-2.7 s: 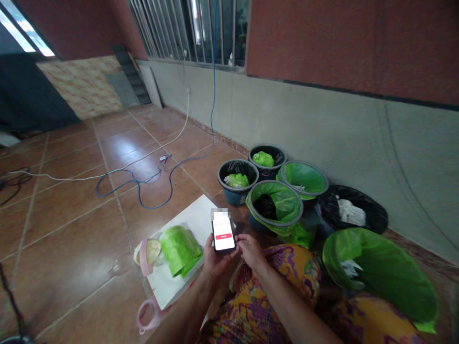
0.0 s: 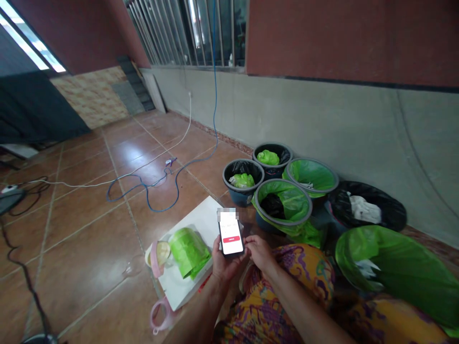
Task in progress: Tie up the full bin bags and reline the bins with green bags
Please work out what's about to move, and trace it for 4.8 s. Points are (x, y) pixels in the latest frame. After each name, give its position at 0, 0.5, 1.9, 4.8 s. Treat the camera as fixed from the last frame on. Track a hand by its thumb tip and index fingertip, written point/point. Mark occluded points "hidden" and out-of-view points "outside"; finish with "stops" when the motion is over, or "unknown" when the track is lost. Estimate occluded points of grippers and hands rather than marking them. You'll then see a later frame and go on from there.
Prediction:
left hand: (222, 236)/(235, 234) (223, 237)/(234, 233) (222, 236)/(232, 235) (369, 202)/(361, 207)
right hand: (247, 247)/(244, 242) (247, 246)/(244, 242) (247, 247)/(243, 241) outside

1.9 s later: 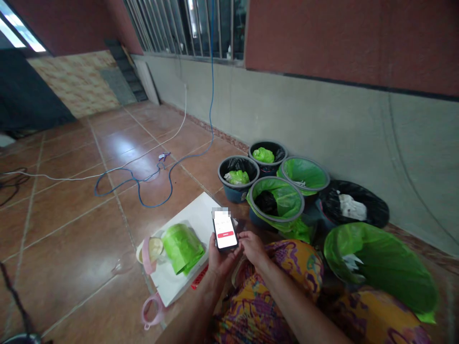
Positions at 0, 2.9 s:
left hand: (216, 232)/(227, 231) (357, 201)/(350, 205)
right hand: (241, 243)/(237, 237) outside/(458, 285)

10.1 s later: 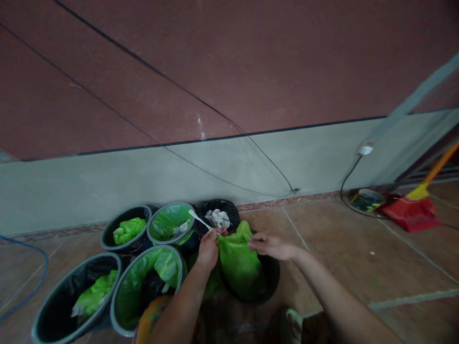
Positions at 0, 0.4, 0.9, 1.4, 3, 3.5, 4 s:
green drawstring bin bag: (241, 261) (241, 263) (246, 273) (246, 273) (248, 270) (247, 268) (247, 272)
left hand: (220, 228)/(220, 233) (226, 230)/(228, 235) (252, 258)/(250, 265) unknown
right hand: (250, 245)/(257, 252) (248, 237)/(258, 250) (239, 252)/(250, 264) (244, 234)/(243, 239) (253, 238)/(247, 240) unknown

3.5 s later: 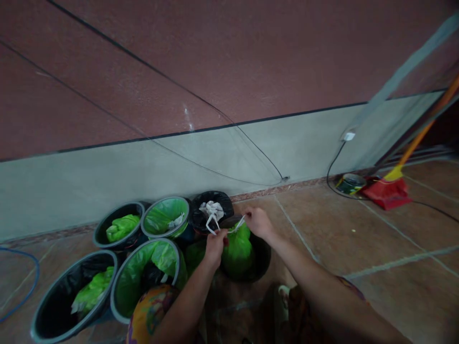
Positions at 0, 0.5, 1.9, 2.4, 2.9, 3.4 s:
left hand: (228, 230)/(226, 237) (240, 237)/(237, 236) (232, 239)/(235, 231) (232, 234)/(232, 234) (227, 238)/(229, 241) (237, 253)/(238, 245)

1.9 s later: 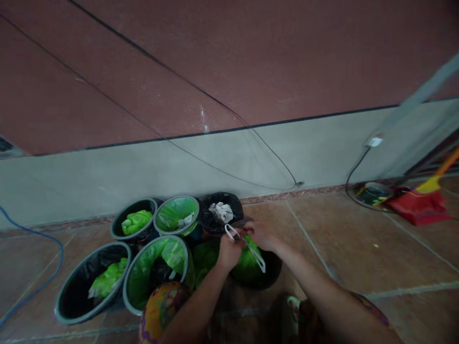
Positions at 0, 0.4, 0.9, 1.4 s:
left hand: (242, 243)/(246, 236) (243, 238)/(242, 238) (237, 241)/(239, 245) (246, 258)/(247, 250)

